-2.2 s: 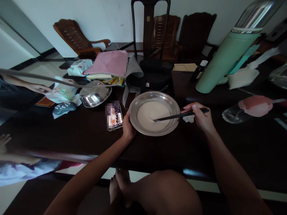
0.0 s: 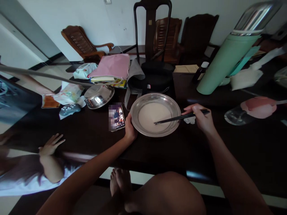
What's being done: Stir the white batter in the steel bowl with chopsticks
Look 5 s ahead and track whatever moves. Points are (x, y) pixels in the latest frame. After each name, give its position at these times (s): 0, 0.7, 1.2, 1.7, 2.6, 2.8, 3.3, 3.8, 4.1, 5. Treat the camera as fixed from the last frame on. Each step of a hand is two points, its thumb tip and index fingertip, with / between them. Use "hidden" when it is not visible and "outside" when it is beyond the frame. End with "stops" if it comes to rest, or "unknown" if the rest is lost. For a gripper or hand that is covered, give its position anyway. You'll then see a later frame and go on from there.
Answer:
pair of black chopsticks: (182, 117) (178, 116) (182, 114) (179, 113) (182, 115) (180, 112) (183, 115) (177, 114) (178, 115) (181, 117)

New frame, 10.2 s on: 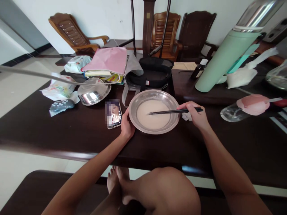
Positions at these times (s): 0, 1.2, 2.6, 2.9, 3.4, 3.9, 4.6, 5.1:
pair of black chopsticks: (177, 111) (183, 111) (183, 113) (182, 111) (177, 114) (182, 111) (182, 110) (177, 113)

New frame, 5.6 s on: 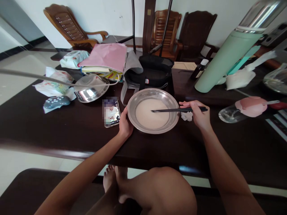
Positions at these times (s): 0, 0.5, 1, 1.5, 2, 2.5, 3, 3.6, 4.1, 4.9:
left hand: (129, 107)/(134, 106) (130, 107)/(134, 106) (130, 107)/(134, 106) (129, 107)/(134, 105) (130, 107)/(134, 105) (130, 107)/(134, 105) (129, 108)/(133, 106) (129, 108)/(134, 106) (129, 108)/(134, 105) (127, 113)/(132, 112)

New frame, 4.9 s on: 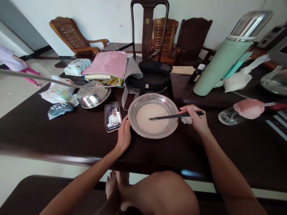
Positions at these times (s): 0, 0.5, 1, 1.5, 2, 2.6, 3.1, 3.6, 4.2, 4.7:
pair of black chopsticks: (177, 116) (180, 115) (180, 116) (176, 116) (182, 115) (179, 114) (179, 116) (180, 114) (177, 115) (183, 115)
left hand: (129, 118)/(133, 116) (128, 120)/(131, 119) (130, 124)/(133, 119) (132, 120)/(135, 116) (132, 121)/(135, 115) (132, 121)/(135, 115) (130, 116)/(133, 113) (132, 111)/(137, 108) stops

